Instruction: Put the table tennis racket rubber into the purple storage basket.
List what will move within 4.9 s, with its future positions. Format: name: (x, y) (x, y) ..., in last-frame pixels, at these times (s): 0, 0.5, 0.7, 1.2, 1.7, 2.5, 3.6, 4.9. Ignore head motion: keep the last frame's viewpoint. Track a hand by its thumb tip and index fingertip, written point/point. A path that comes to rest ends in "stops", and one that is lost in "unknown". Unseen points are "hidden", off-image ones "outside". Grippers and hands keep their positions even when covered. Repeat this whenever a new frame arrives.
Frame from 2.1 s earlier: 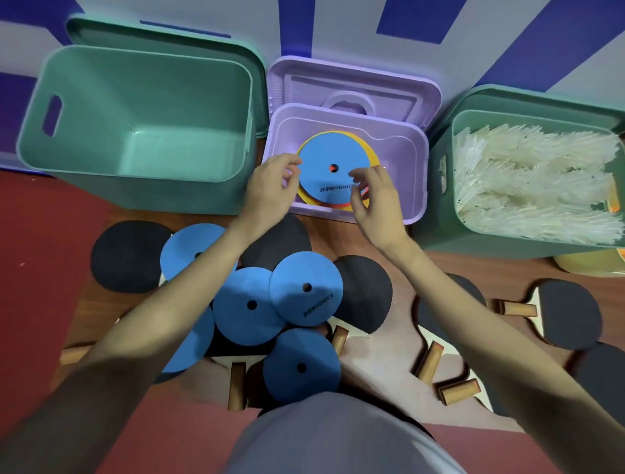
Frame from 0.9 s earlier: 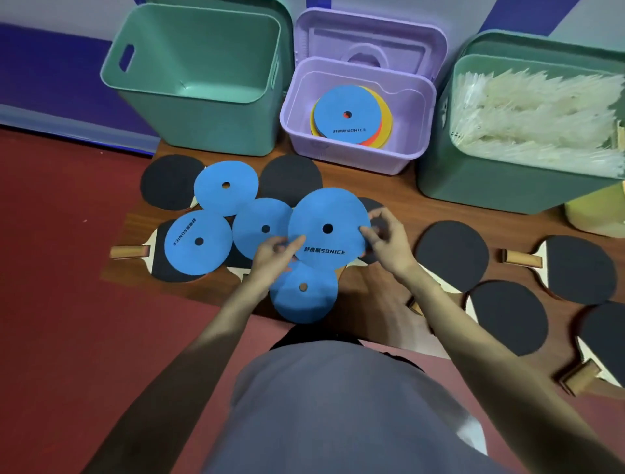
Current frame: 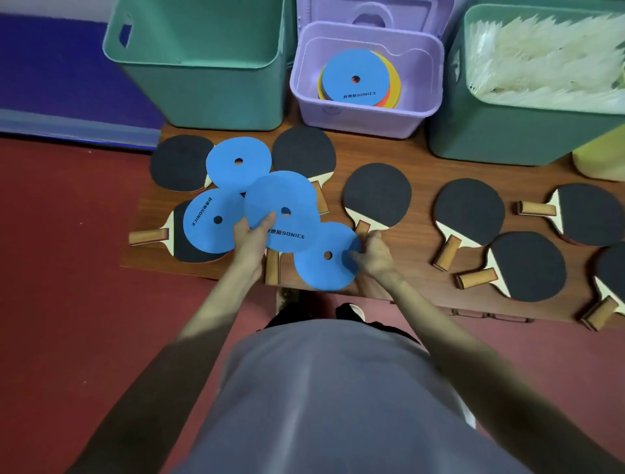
blue round rubber disc: (283, 210) (253, 201) (246, 205) hidden hidden hidden hidden hidden
blue round rubber disc: (327, 255) (335, 197) (296, 182) (261, 206) (238, 200) (216, 201) hidden hidden
blue round rubber disc: (284, 191) (284, 191) (284, 191) (284, 191) (280, 200) (276, 200) (164, 226) (175, 216)
blue round rubber disc: (215, 220) (215, 220) (215, 220) (215, 220) (215, 220) (215, 220) (220, 214) (230, 172)
left hand: (273, 213)/(271, 205) (244, 193)/(251, 189) (232, 182)/(249, 183) (216, 181)/(240, 184) (185, 176)/(219, 181) (168, 174)/(196, 183) (128, 215)/(160, 213) (134, 203)/(170, 204)
right hand: (351, 254)/(366, 246) (359, 196)/(350, 196) (331, 187)/(320, 186) (285, 209)/(289, 220) (295, 206)/(313, 194) (313, 192)/(307, 187) (245, 207)/(250, 202) (266, 171)/(257, 162)

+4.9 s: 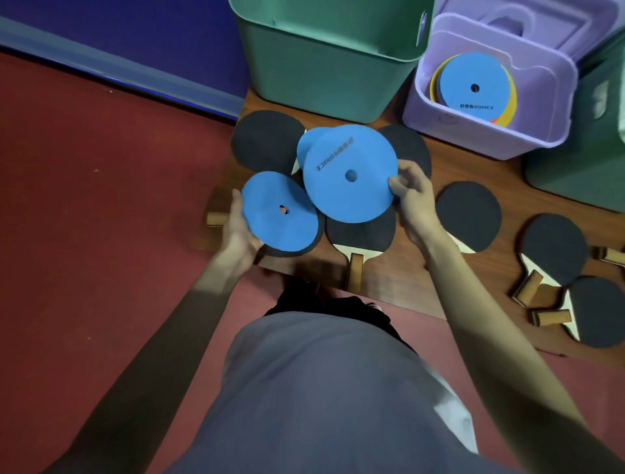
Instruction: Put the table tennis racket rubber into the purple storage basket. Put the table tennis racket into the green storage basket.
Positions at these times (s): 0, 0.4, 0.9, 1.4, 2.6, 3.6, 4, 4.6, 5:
blue round rubber disc: (351, 174) (313, 197) (297, 163) (295, 152) hidden hidden hidden hidden hidden
blue round rubber disc: (311, 144) (311, 144) (332, 152) (332, 153) (429, 167) (519, 60) (485, 82) (480, 87) (480, 87)
left hand: (238, 190)/(270, 194) (265, 182)/(293, 189) (257, 165)/(283, 172) (255, 160)/(281, 166) (391, 128)/(420, 141) (492, 41)/(487, 44) (455, 69)/(447, 72) (474, 66)/(471, 64) (360, 172)/(361, 165)
right hand: (390, 181)/(385, 170) (344, 198)/(334, 194) (352, 161)/(367, 154) (346, 161)/(369, 163) (460, 162)/(456, 156) (547, 55)/(547, 73) (513, 78)/(519, 90) (514, 90)/(514, 82) (427, 184)/(431, 176)

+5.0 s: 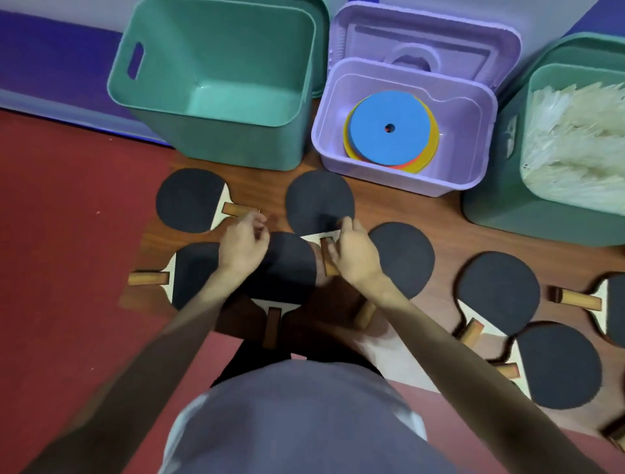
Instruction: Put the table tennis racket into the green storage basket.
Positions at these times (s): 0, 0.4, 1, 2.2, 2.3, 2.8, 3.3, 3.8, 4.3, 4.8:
black table tennis racket: (195, 276) (195, 276) (201, 278) (160, 238) (157, 212) (164, 66) (231, 90) (238, 103) (229, 122) (229, 122)
black table tennis racket: (319, 206) (320, 207) (277, 214) (223, 163) (222, 138) (244, 31) (260, 26) (263, 38) (226, 58) (228, 91)
left hand: (262, 229)/(264, 221) (219, 255)/(219, 241) (171, 296)/(164, 265) (118, 261)/(109, 252) (115, 241)/(110, 232) (133, 91)/(111, 86) (211, 103)/(193, 95) (211, 120)/(197, 112) (190, 117)/(179, 116) (178, 99)/(176, 100)
right hand: (331, 237)/(339, 226) (319, 256)/(340, 245) (271, 255)/(290, 259) (226, 239)/(244, 257) (225, 218)/(242, 238) (246, 105)/(266, 133) (265, 74)/(281, 98) (267, 82)/(284, 102) (238, 85)/(256, 93) (239, 109)/(250, 119)

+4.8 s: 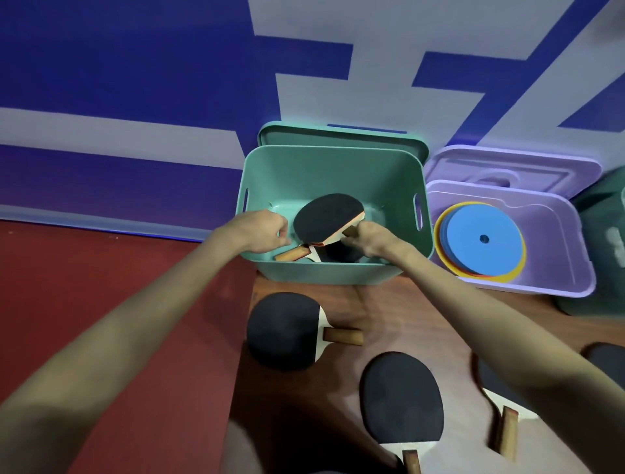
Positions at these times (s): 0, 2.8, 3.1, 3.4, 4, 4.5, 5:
black table tennis racket: (329, 220) (359, 257) stops
black table tennis racket: (288, 331) hidden (275, 358) (290, 337) (317, 207) (339, 213) (335, 225)
black table tennis racket: (401, 402) (414, 398) (417, 350) (415, 301) (440, 206) (423, 164) (399, 177)
right hand: (345, 238)/(353, 244) (431, 459)/(437, 470) (436, 422)/(447, 436) (432, 384)/(455, 403) (459, 296)/(487, 312) (446, 235)/(474, 246) (426, 236)/(451, 242)

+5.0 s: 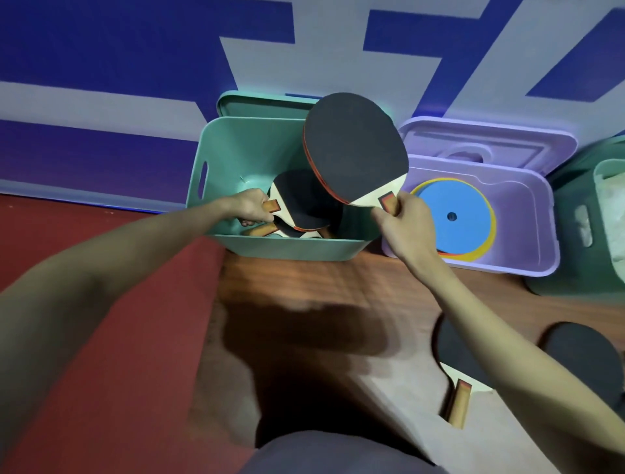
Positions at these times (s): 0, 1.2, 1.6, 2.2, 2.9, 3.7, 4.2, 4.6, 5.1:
black table tennis racket: (355, 150) (290, 195) (307, 207) stops
black table tennis racket: (467, 354) (467, 354) (467, 354) (467, 354) (480, 351) (490, 354) (427, 360) (331, 267) (282, 187)
black table tennis racket: (584, 359) (584, 359) (584, 359) (584, 359) (570, 361) (537, 341) (508, 324) (422, 233) (373, 165)
left hand: (266, 220)/(262, 218) (241, 211)/(241, 205) (253, 209)/(255, 206) (380, 325)/(384, 320) (478, 403)/(452, 389) (468, 382)/(462, 394) (386, 398)/(378, 400) (290, 307)/(274, 312) (244, 210)/(230, 209)
right hand: (377, 212)/(398, 219) (312, 224)/(316, 224) (326, 209)/(331, 212) (479, 374)/(485, 367) (555, 420)/(582, 423) unknown

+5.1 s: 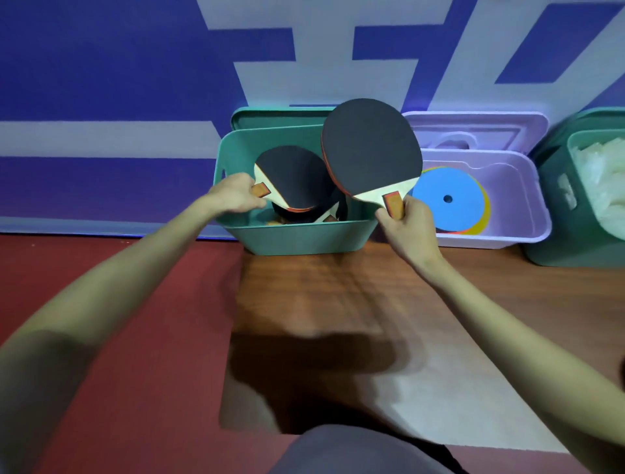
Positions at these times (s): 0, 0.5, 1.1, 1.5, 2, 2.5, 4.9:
black table tennis racket: (294, 179) (300, 187) (296, 214) hidden hidden hidden hidden
black table tennis racket: (371, 152) (353, 156) (300, 180) (299, 190) (310, 191) stops
black table tennis racket: outside outside outside outside outside outside (585, 326)
black table tennis racket: outside outside outside outside outside outside (471, 317)
left hand: (262, 204)/(250, 204) (273, 212)/(266, 212) (265, 218)/(261, 217) (261, 196)/(262, 199) (317, 210)/(323, 213) (500, 294)/(499, 295) (517, 364)/(496, 369)
right hand: (383, 210)/(401, 222) (369, 205)/(385, 213) (323, 203)/(336, 204) (318, 212)/(327, 207) (388, 210)/(386, 206) (594, 347)/(593, 339) outside

